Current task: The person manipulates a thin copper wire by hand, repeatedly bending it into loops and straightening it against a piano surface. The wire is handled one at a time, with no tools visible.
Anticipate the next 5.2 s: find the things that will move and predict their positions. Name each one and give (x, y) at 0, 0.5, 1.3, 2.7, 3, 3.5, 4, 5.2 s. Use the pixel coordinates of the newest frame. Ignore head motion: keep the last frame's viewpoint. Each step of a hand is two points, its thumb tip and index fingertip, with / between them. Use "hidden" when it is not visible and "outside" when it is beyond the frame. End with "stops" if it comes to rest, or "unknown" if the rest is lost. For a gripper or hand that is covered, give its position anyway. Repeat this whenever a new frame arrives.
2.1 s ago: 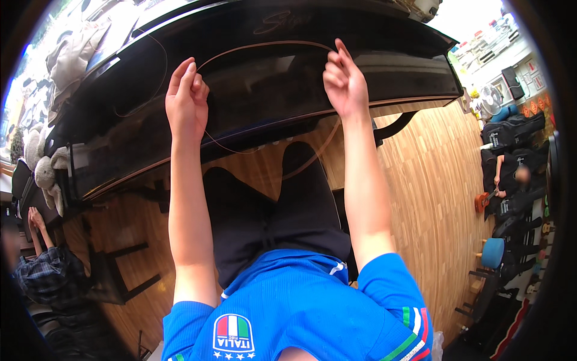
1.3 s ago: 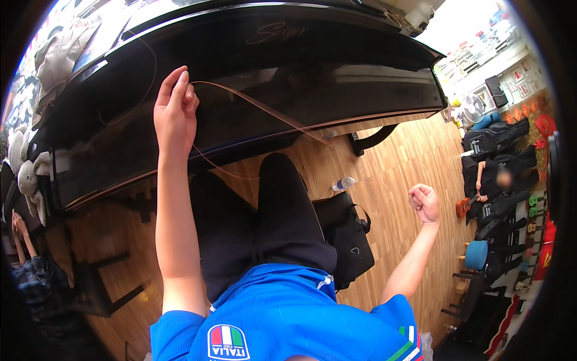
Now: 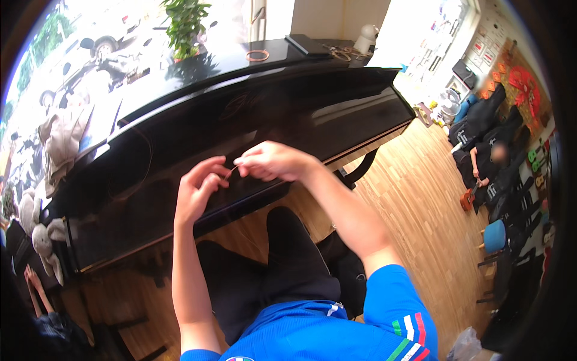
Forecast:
thin copper wire: (233, 169) (232, 124) (227, 173) (217, 166) (219, 159) (234, 151) (232, 173) (225, 178)
left hand: (215, 170)/(224, 161) (205, 159)/(216, 167) (228, 176)/(229, 178) (201, 164)/(210, 168) (207, 162)/(214, 165) (228, 172)/(232, 170) (222, 170)/(226, 167) (216, 166)/(225, 167)
right hand: (239, 163)/(245, 175) (269, 120)/(261, 128) (230, 171)/(231, 178) (234, 164)/(219, 170) (243, 149)/(224, 151) (232, 133)/(225, 126) (243, 177)/(238, 180) (231, 163)/(227, 173)

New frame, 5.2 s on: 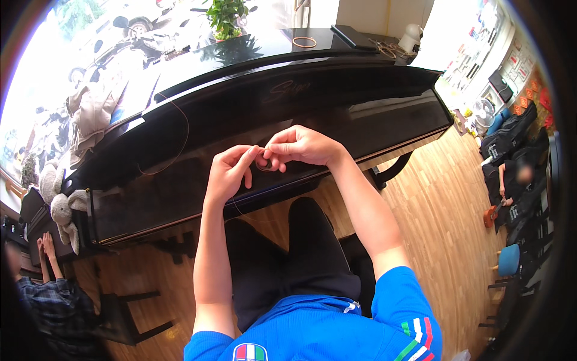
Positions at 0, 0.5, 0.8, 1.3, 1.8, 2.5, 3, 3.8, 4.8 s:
thin copper wire: (263, 162) (259, 156) (266, 159) (260, 153) (259, 155) (258, 151) (258, 148) (296, 110) (274, 132)
left hand: (255, 149)/(263, 151) (250, 144)/(258, 149) (254, 149)/(262, 152) (251, 145)/(257, 144) (244, 144)/(253, 145) (244, 145)/(251, 142) (246, 143)/(252, 140) (249, 150)/(255, 148) (206, 136)/(223, 128)
right hand: (272, 147)/(265, 157) (273, 140)/(261, 153) (274, 156)/(265, 157) (267, 143)/(265, 134) (280, 133)/(264, 144) (264, 142)/(260, 138) (267, 148)/(268, 148) (314, 110)/(302, 110) (290, 128)/(285, 132)

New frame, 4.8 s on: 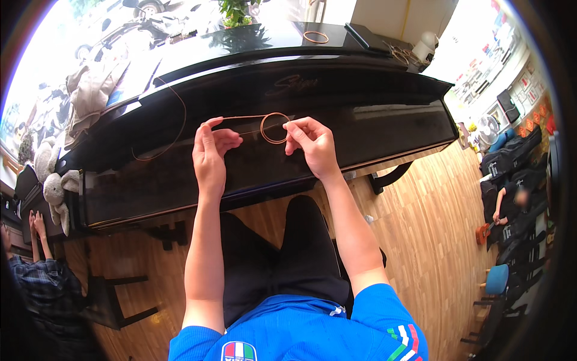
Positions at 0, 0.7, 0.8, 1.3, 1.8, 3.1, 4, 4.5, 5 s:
thin copper wire: (275, 128) (274, 136) (277, 135) (269, 137) (263, 132) (250, 132) (269, 155) (270, 156) (257, 150)
left hand: (203, 127)/(221, 119) (248, 135)/(265, 130) (254, 140)/(271, 134) (270, 147)/(273, 140) (251, 135)/(259, 133) (230, 128)/(238, 119) (261, 142)/(263, 135) (264, 142)/(267, 138) (252, 136)/(255, 133)
right hand: (291, 126)/(286, 129) (278, 130)/(275, 134) (279, 129)/(276, 132) (272, 132)/(271, 134) (280, 134)/(273, 131) (325, 115)/(318, 108) (274, 139)/(272, 131) (316, 113)/(304, 108) (296, 123)/(289, 114)

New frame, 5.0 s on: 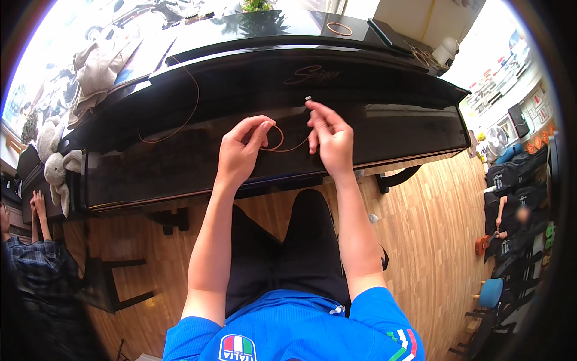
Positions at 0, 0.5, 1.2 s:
thin copper wire: (272, 139) (275, 148) (284, 145)
left hand: (268, 124)/(271, 121) (277, 128)/(276, 125) (280, 131)/(280, 131)
right hand: (315, 115)/(307, 104) (283, 145)/(282, 128) (316, 114)/(310, 112)

